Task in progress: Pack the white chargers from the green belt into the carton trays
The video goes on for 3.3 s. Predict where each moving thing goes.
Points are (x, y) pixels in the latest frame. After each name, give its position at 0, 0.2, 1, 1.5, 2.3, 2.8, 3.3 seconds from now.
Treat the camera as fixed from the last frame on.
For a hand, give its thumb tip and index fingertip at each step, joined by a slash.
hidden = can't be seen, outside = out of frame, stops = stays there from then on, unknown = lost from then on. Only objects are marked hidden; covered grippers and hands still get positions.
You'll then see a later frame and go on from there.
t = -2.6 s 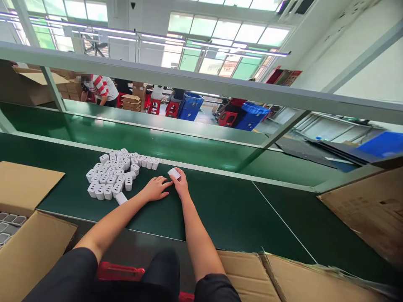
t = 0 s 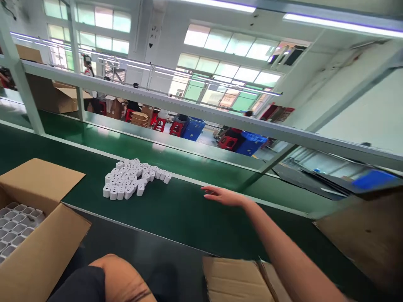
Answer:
cardboard carton flap: (276, 283) (276, 283) outside (366, 282) (381, 291) outside outside
right hand: (205, 198)/(204, 189) (299, 256)/(286, 232) outside outside outside outside unknown

